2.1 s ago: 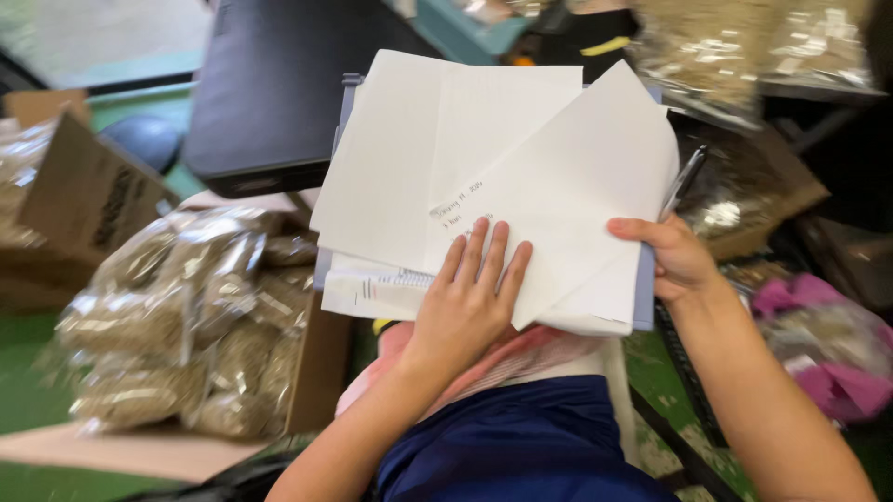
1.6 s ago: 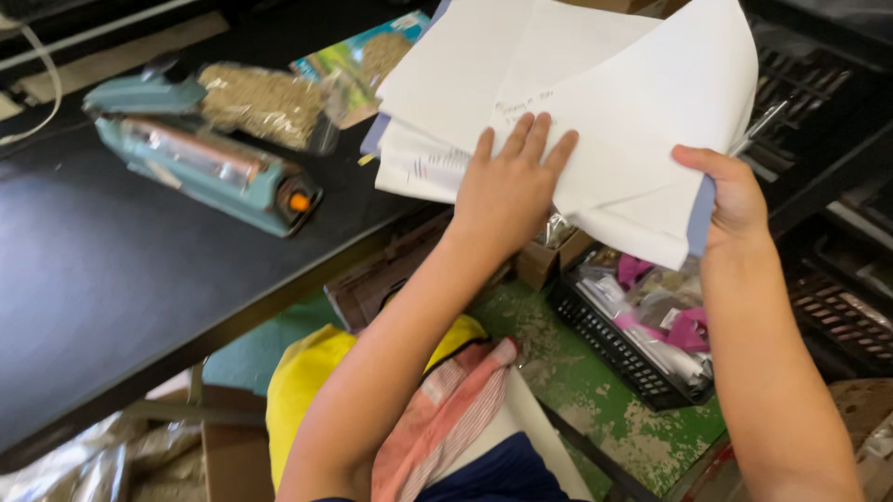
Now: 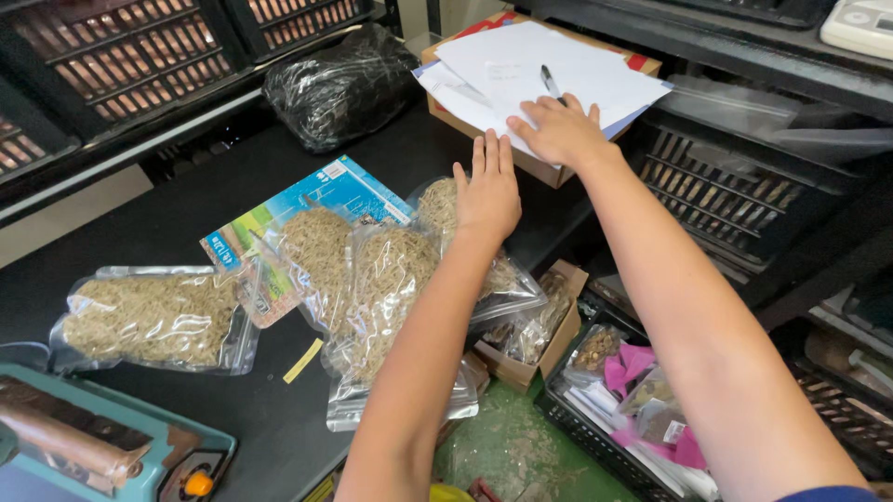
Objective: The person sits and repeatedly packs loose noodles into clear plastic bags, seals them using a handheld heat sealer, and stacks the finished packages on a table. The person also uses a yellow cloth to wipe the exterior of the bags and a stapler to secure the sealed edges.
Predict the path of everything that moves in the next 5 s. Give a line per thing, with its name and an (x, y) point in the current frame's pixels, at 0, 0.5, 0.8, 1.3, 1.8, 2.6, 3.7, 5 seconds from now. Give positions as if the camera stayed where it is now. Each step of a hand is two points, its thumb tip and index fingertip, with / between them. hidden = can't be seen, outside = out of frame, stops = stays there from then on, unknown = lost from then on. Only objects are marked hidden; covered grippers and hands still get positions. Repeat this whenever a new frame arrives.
teal heat sealer: (105, 439) (105, 439) (105, 439) (127, 410) (137, 399) (165, 375) hidden (194, 367)
clear bag of noodles: (156, 321) (156, 321) (156, 321) (156, 321) (252, 271) (186, 357) stops
clear bag of noodles: hidden hidden hidden hidden hidden hidden outside (85, 497)
left hand: (506, 189)/(500, 136) (437, 254)/(405, 198) (363, 381)/(323, 337) (313, 428)/(221, 411) (294, 424)/(207, 416) (304, 437)/(260, 422) outside outside
right hand: (513, 125)/(524, 105) (410, 221)/(398, 189) (333, 367)/(315, 323) (290, 409)/(276, 333) (321, 277)/(314, 249) (306, 423)/(295, 380) outside (264, 413)/(268, 346)

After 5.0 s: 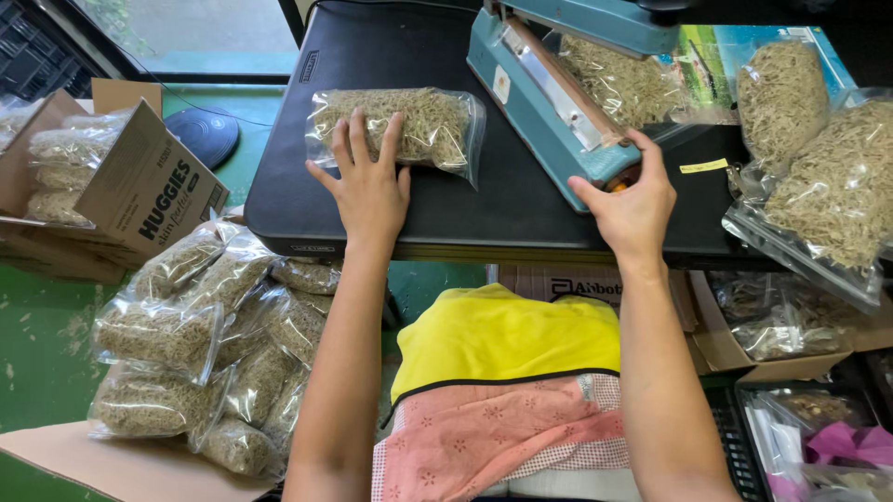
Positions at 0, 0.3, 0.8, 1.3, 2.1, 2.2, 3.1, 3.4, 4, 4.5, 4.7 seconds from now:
teal heat sealer: (558, 105) (594, 113) (642, 120) stops
clear bag of noodles: (398, 128) (404, 126) (437, 93) (437, 93) (437, 93) (437, 93) (437, 93) hidden hidden hidden hidden
clear bag of noodles: (156, 335) (156, 335) (156, 335) (188, 353) (177, 346) (181, 364) (379, 195) (368, 185) (394, 186) stops
clear bag of noodles: hidden hidden hidden hidden hidden hidden (305, 329) (305, 329) (305, 329) (297, 329) (295, 298)
left hand: (404, 174)/(397, 119) (414, 164)/(408, 112) (371, 216)/(350, 178) (213, 394)/(224, 392) (206, 391)/(210, 385) (205, 383)/(211, 379) (487, 202)/(499, 197) (480, 242)/(481, 224) (288, 357)/(290, 353) (298, 341)/(298, 345) (330, 339)/(329, 341)
right hand: (574, 183)/(630, 138) (598, 184)/(660, 140) (367, 224)/(350, 198) (257, 362)/(244, 339) (186, 350)/(181, 325) (174, 345)/(166, 317) (492, 181)/(508, 130) (414, 225)/(406, 177) (319, 349)/(307, 330) (332, 346)/(334, 314) (301, 330)/(315, 297)

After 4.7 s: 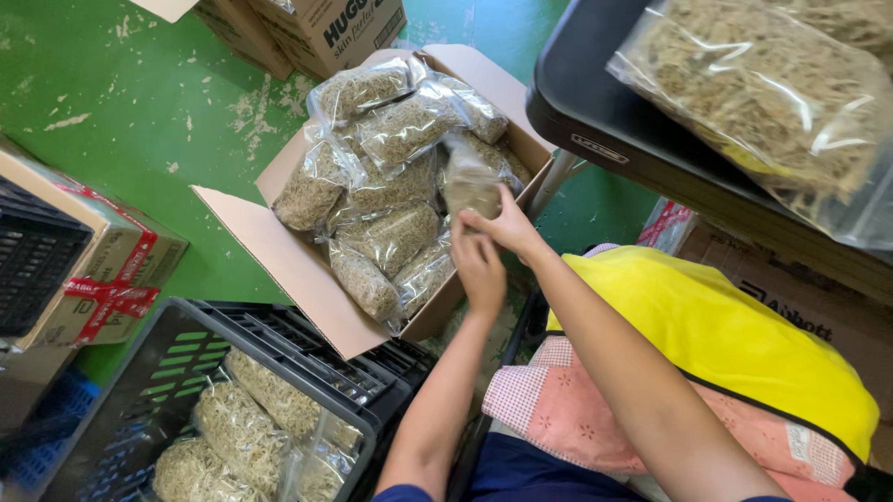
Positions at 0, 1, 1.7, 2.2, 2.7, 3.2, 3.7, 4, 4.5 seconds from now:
clear bag of noodles: (472, 181) (735, 299) (776, 347) (753, 314) (722, 308) (720, 338) (704, 357) (703, 366) (685, 361)
pink cloth with checkered trim: (593, 416) (633, 389) (643, 439) (679, 467) (664, 466) (669, 484) stops
left hand: (485, 238)/(483, 240) (749, 309)/(734, 275) (804, 354)/(779, 309) (773, 328)/(754, 287) (736, 314)/(720, 286) (722, 355)/(719, 306) (720, 282)/(720, 283) (730, 291)/(717, 286) (709, 271)/(697, 270)
right hand: (464, 216)/(482, 187) (746, 402)/(744, 360) outside (527, 485)/(508, 468) (521, 492)/(523, 474) (845, 311)/(841, 306) (788, 319)/(815, 304) (746, 342)/(794, 334) (740, 338)/(770, 328)

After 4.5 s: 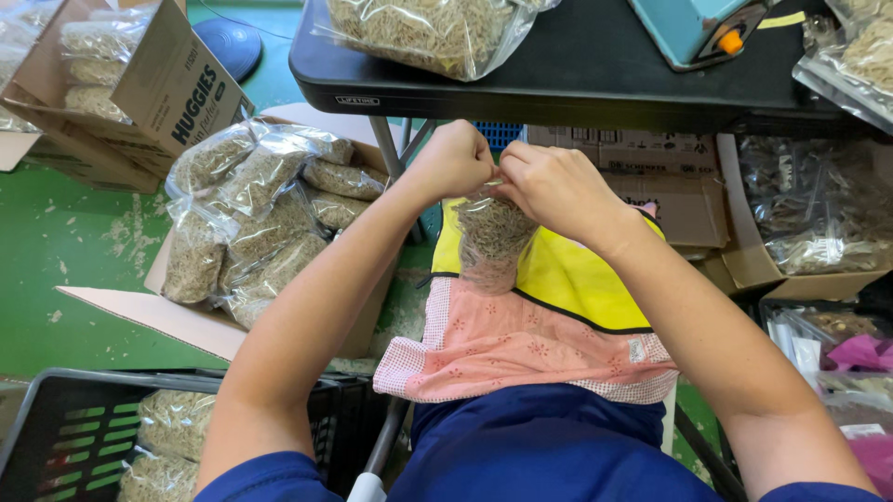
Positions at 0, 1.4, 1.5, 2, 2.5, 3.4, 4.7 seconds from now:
clear bag of noodles: (491, 234) (530, 202) (526, 199) (521, 197) (483, 215) (484, 197) (486, 201)
yellow cloth with gray backing: (565, 276) (565, 276) (587, 261) (679, 222) (514, 236) stops
left hand: (487, 168)/(480, 171) (522, 145)/(513, 153) (519, 148)/(510, 156) (511, 144)/(500, 153) (484, 121)/(472, 131) (461, 156)/(461, 140) (476, 145)/(476, 144)
right hand: (497, 193)/(512, 179) (684, 299)/(676, 306) (686, 296)/(682, 291) (873, 201)/(834, 164) (480, 184)/(487, 167) (504, 160)/(500, 115) (495, 167)/(473, 104)

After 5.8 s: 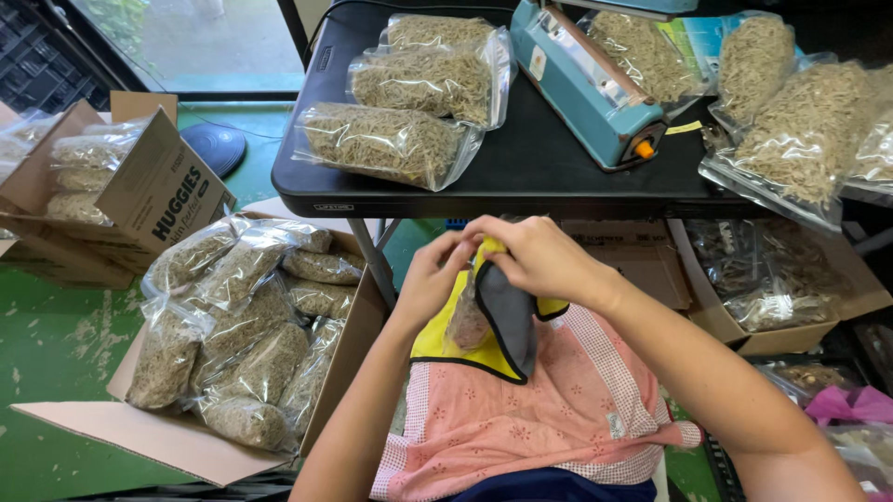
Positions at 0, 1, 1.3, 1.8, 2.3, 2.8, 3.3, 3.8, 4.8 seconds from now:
clear bag of noodles: (470, 310) (473, 310) (467, 311) (460, 301) (463, 306) (454, 298) (445, 299) (443, 304) (442, 277)
left hand: (472, 244)/(481, 241) (477, 296)/(466, 292) (487, 258)/(477, 249) (555, 269)/(546, 255) (536, 252)/(526, 232) (470, 263)/(452, 234) (441, 263)/(439, 254) (443, 254)/(441, 251) (418, 236)/(416, 233)
right hand: (486, 255)/(467, 230) (481, 246)/(472, 235) (473, 248)/(466, 235) (471, 248)/(464, 237) (474, 252)/(465, 240) (462, 246)/(453, 237) (461, 241)/(429, 211) (447, 255)/(433, 217) (464, 263)/(445, 219)

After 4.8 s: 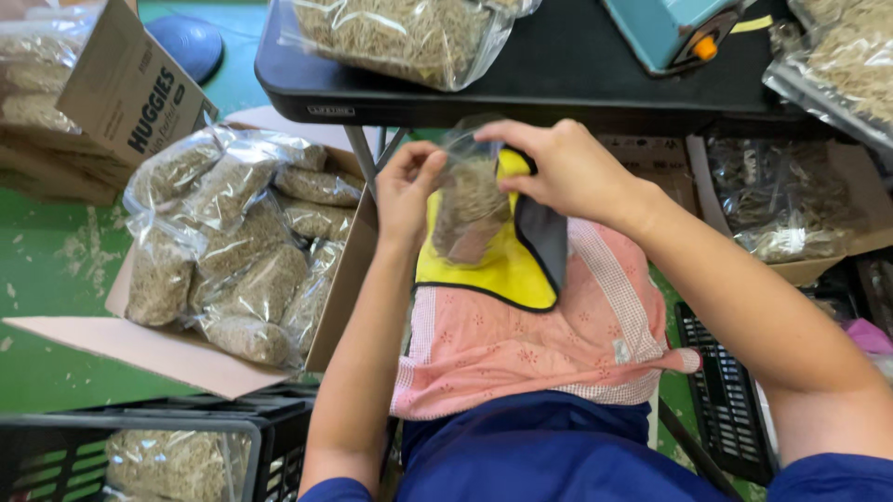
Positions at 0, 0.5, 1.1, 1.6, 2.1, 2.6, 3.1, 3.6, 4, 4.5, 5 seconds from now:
clear bag of noodles: (469, 202) (485, 211) (493, 200) (487, 203) (464, 236) (450, 284) (467, 268) stops
yellow cloth with gray backing: (508, 248) (515, 252) (546, 252) stops
left hand: (439, 156)/(437, 153) (435, 161)/(433, 158) (452, 165)/(449, 162) (489, 225)/(490, 165) (476, 208)/(474, 202) (480, 231)/(447, 217) (472, 314)/(492, 252) (477, 312)/(494, 254) (480, 309)/(493, 252) stops
right hand: (498, 186)/(479, 132) (549, 190)/(509, 147) (563, 195)/(543, 125) (528, 197)/(516, 172) (528, 203)/(524, 200) (512, 261)/(515, 267) (511, 269)/(513, 279) (522, 280)/(517, 276) (520, 270)/(522, 273) (507, 255)/(505, 254) (487, 236)/(497, 235)

